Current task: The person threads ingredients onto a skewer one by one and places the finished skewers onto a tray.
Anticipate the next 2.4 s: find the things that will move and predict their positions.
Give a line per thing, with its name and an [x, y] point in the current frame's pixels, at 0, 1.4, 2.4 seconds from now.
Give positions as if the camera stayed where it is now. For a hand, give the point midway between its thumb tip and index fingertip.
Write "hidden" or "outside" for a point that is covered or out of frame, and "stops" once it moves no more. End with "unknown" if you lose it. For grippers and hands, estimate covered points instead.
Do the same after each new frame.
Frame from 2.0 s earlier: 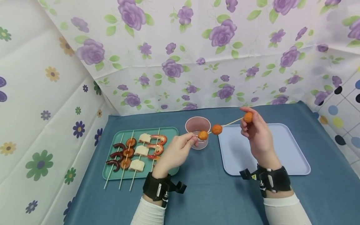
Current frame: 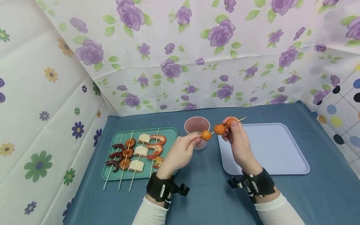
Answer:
wooden skewer with orange meatballs: [219, 129] [230, 132] [168, 128]
orange meatball: [231, 122] [239, 123] [172, 119]
left hand: [199, 141] [208, 148] [162, 147]
right hand: [223, 122] [234, 122] [235, 111]

